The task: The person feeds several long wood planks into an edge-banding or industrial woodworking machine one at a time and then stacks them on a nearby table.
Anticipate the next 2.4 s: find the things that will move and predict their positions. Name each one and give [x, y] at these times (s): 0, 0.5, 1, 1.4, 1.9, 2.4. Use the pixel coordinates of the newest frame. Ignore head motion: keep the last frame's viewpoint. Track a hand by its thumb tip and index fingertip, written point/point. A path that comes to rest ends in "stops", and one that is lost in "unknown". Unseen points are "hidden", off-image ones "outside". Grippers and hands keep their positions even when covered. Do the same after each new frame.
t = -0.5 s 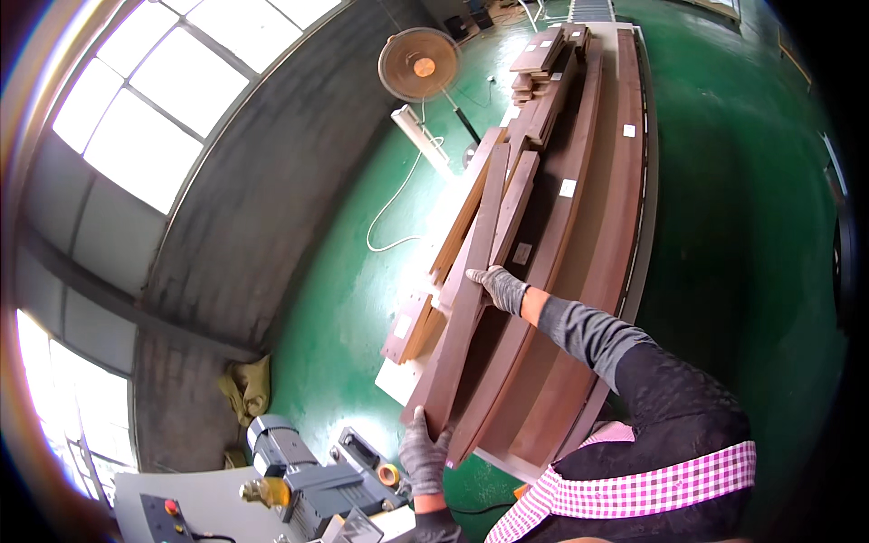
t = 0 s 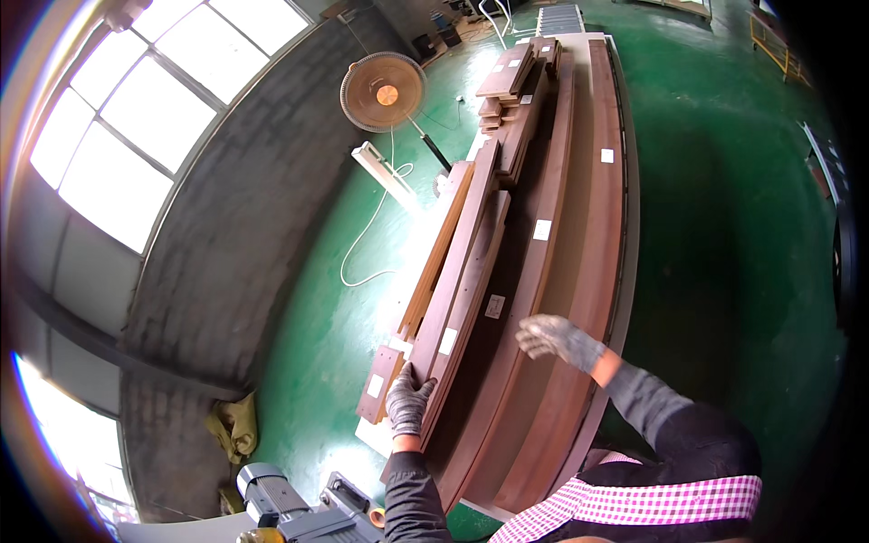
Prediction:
long narrow brown wood plank: [455, 251] [463, 228] [453, 259] stops
left hand: [435, 382]/[407, 364] [432, 341]/[405, 326] [435, 514]/[413, 510] outside outside outside
right hand: [530, 324]/[523, 325] [627, 374]/[617, 378] [563, 402]/[556, 404] [459, 492]/[458, 490] outside outside

